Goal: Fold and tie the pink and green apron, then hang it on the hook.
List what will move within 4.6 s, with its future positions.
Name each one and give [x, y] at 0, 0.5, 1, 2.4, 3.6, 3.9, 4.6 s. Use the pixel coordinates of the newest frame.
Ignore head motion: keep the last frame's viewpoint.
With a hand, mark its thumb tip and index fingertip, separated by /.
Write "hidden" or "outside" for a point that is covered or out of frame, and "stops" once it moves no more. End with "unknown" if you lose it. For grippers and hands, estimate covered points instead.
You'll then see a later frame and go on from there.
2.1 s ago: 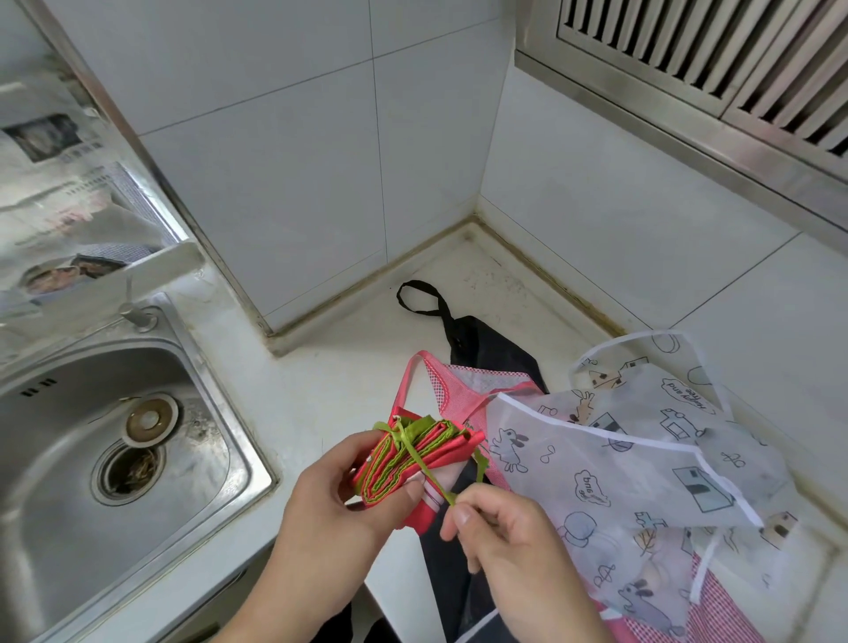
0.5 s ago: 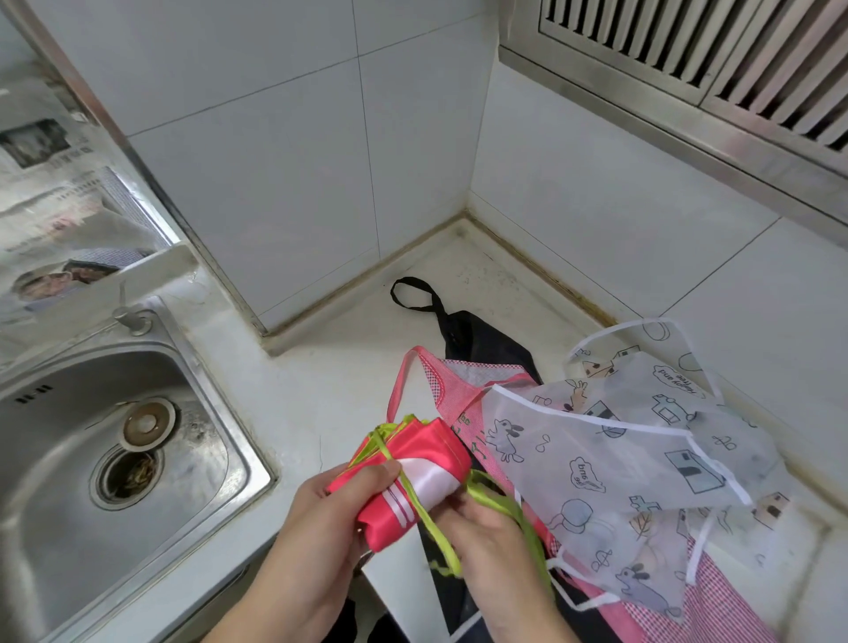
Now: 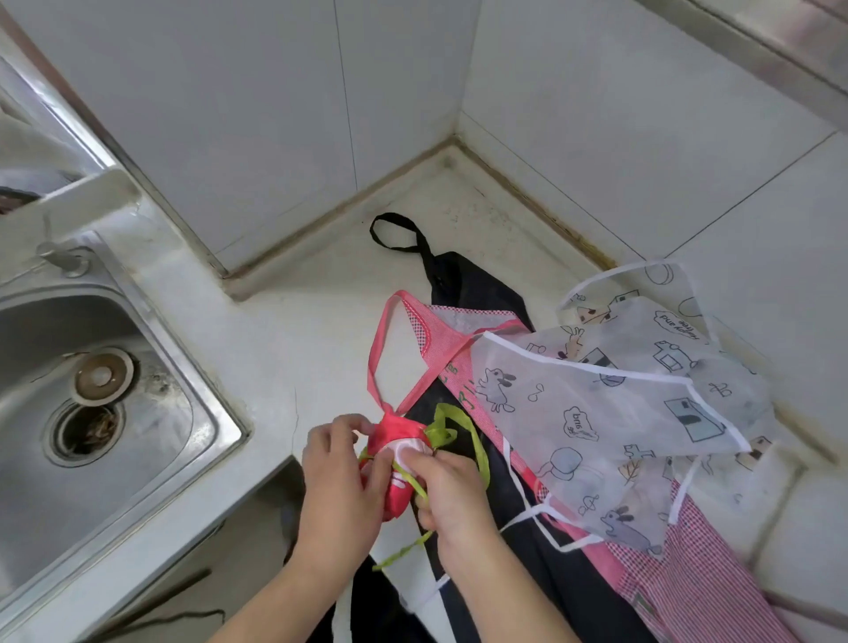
pink and green apron: [399, 464] [408, 486] [411, 502] [407, 509] [407, 528] [408, 527] [414, 520]
left hand: [391, 447]/[378, 433] [407, 483]/[406, 487] [409, 464]/[408, 471] [409, 473]/[405, 495] [401, 507]/[399, 482] [395, 490]/[398, 487] [378, 512]/[383, 522]
right hand: [401, 460]/[405, 474] [404, 473]/[407, 483] [433, 480]/[431, 478] [433, 482]/[427, 474] [418, 502]/[407, 496] [414, 497]/[407, 499] [439, 504]/[438, 504]

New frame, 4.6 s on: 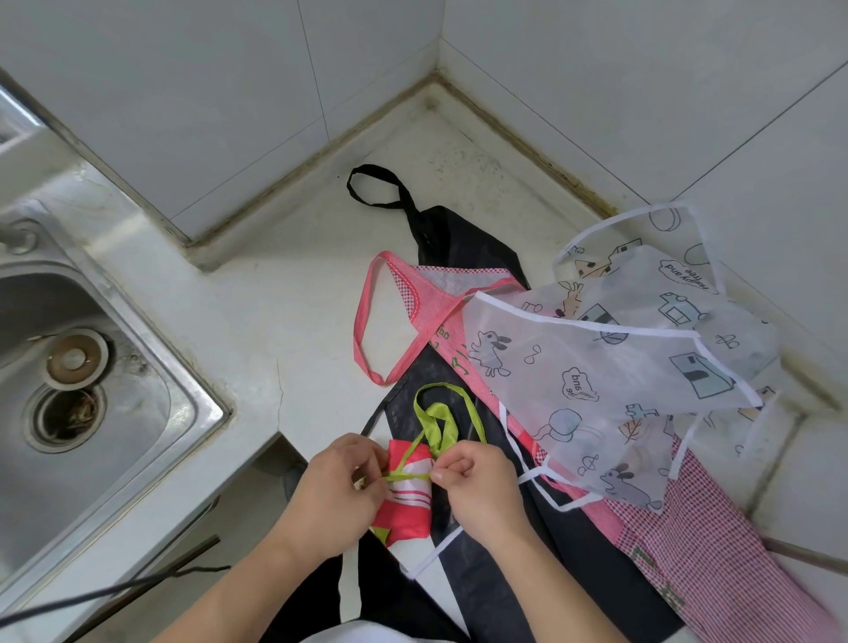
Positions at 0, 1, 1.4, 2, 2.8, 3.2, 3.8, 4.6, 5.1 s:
pink and green apron: [408, 492] [414, 479] [417, 484] [427, 486] [426, 455] [429, 448] [380, 463] [367, 464] [374, 469]
left hand: [371, 486]/[375, 496] [337, 468]/[337, 485] [353, 489]/[364, 503] [387, 487]/[386, 504] [380, 460]/[391, 472] [411, 478]/[411, 490] [376, 422]/[385, 438] [361, 419]/[365, 452] [373, 426]/[374, 451]
right hand: [435, 473]/[433, 474] [487, 463]/[472, 462] [463, 454]/[450, 465] [465, 453]/[454, 469] [474, 450]/[459, 452] [457, 448]/[441, 441] [414, 436]/[402, 448] [389, 423]/[371, 409] [395, 433]/[383, 437]

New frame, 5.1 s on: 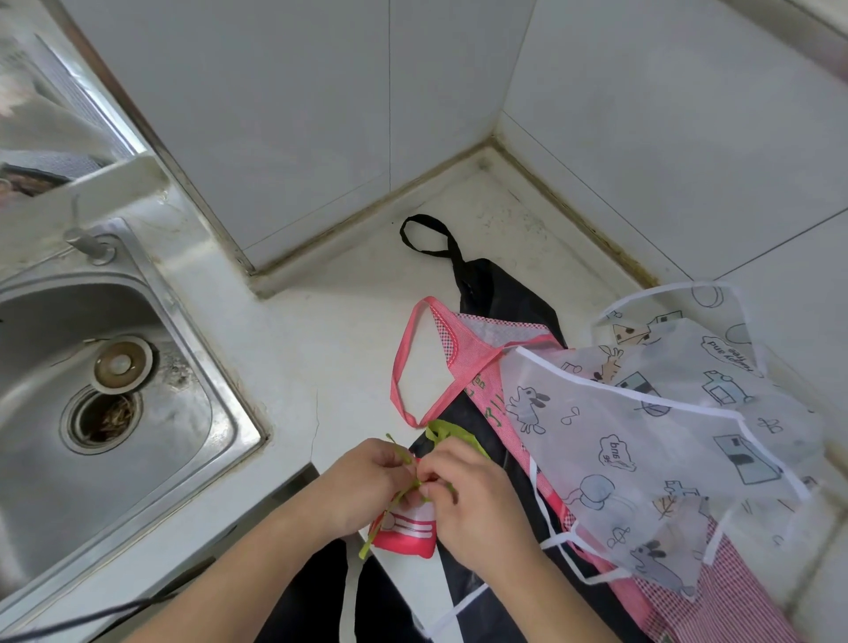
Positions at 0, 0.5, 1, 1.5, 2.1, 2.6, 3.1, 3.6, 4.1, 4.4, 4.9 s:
pink and green apron: [409, 517] [415, 523] [416, 530] [421, 529] [428, 547] [419, 524] [415, 516] [420, 522] [408, 522] [411, 522] [382, 498]
left hand: [412, 473]/[411, 499] [404, 478]/[409, 497] [404, 494]/[412, 489] [418, 496]/[415, 479] [420, 494]/[426, 484] [397, 489]/[420, 480] [410, 501]/[405, 491] [415, 496]/[416, 504] [386, 504]/[386, 516] [400, 508]/[398, 517] [339, 460]/[336, 453]
right hand: [433, 483]/[422, 486] [438, 492]/[437, 498] [424, 501]/[421, 493] [431, 490]/[423, 495] [436, 487]/[422, 492] [432, 491]/[418, 487] [429, 491]/[415, 484] [428, 497]/[419, 489] [445, 509]/[447, 492] [421, 491]/[420, 526] [376, 488]/[390, 479]

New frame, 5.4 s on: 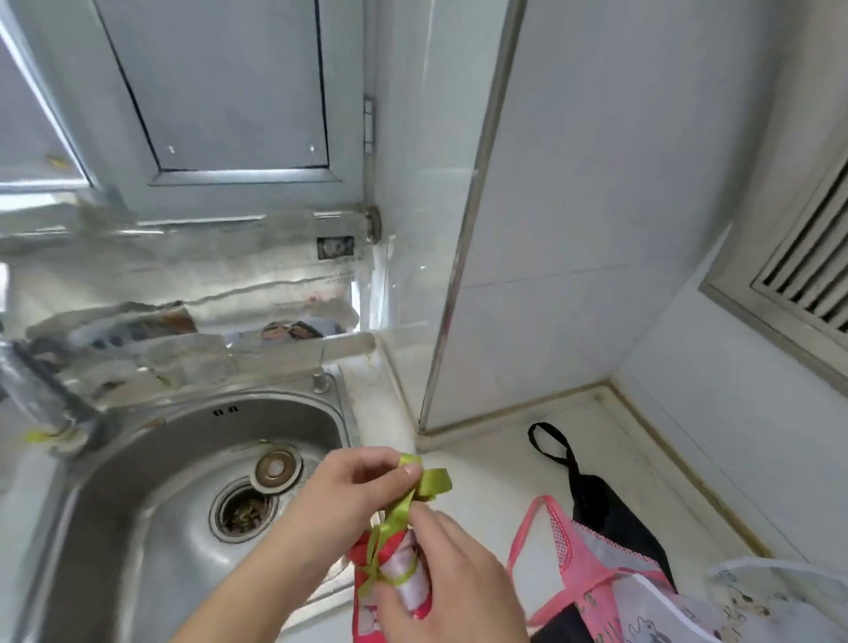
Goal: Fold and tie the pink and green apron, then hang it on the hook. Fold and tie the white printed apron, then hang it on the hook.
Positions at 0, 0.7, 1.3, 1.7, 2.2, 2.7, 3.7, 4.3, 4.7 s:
pink and green apron: [394, 577] outside hidden hidden outside outside hidden hidden hidden
white printed apron: [716, 613] [716, 613] [716, 613] [716, 613] [716, 613] [716, 613] [716, 613] outside outside
left hand: [421, 468]/[425, 492] outside unknown
right hand: [382, 588]/[389, 506] outside unknown

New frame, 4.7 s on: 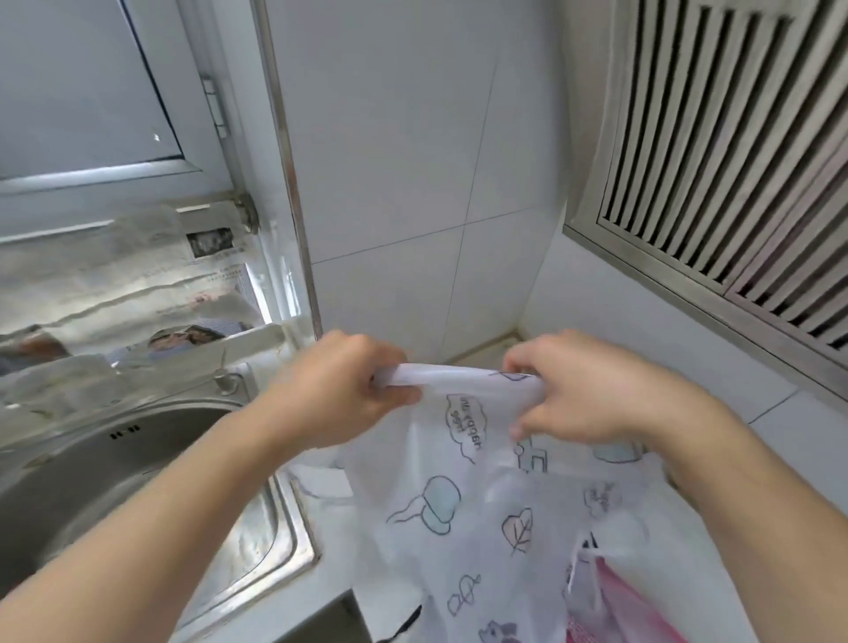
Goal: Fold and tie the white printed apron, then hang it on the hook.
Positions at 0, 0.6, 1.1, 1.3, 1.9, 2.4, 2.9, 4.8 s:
white printed apron: [490, 497] [476, 315] [528, 508] [521, 522] [576, 609] [620, 431] [725, 362] [696, 476]
left hand: [417, 390]/[372, 392] [228, 202]/[246, 155] [328, 469]/[367, 474] [338, 509]/[352, 481] [576, 347]/[610, 358] [535, 248]/[554, 229] [299, 216]/[313, 218] [370, 412]/[405, 409]
right hand: [511, 433]/[518, 404] outside [773, 543]/[758, 551] [799, 487]/[753, 484] [655, 349]/[694, 196] [533, 487]/[595, 402] outside unknown

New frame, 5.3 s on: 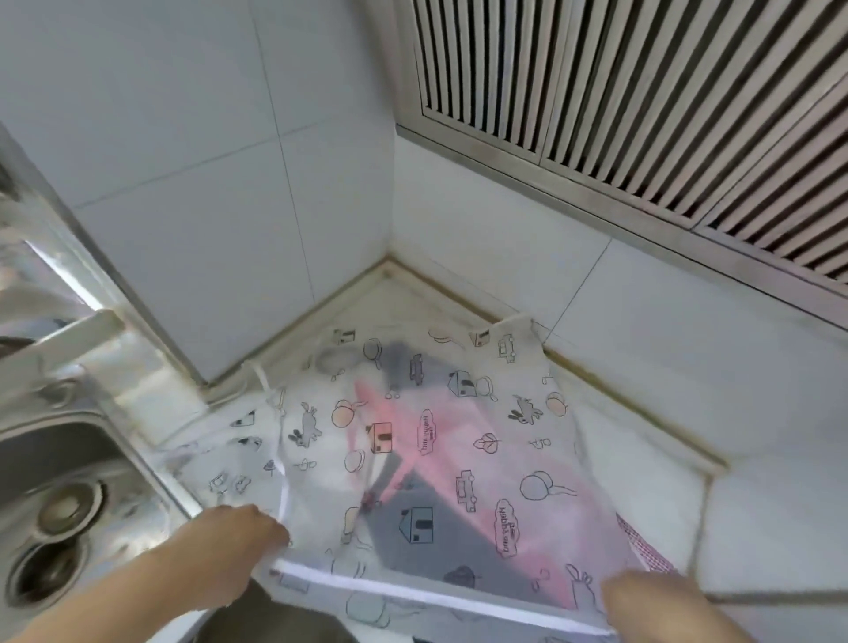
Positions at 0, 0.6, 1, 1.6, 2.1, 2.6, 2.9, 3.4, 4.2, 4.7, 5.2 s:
white printed apron: [424, 477] [413, 453] [427, 450] [458, 442] [441, 467] [430, 471] [427, 476] [428, 462] [408, 451] [409, 457] [409, 462]
left hand: [228, 545]/[280, 541] [240, 462]/[253, 477] [296, 517]/[304, 491] [310, 479]/[312, 475] [314, 494]/[246, 494] [201, 535]/[202, 534] [219, 581]/[214, 577] [331, 524]/[314, 535] [282, 433]/[268, 438] unknown

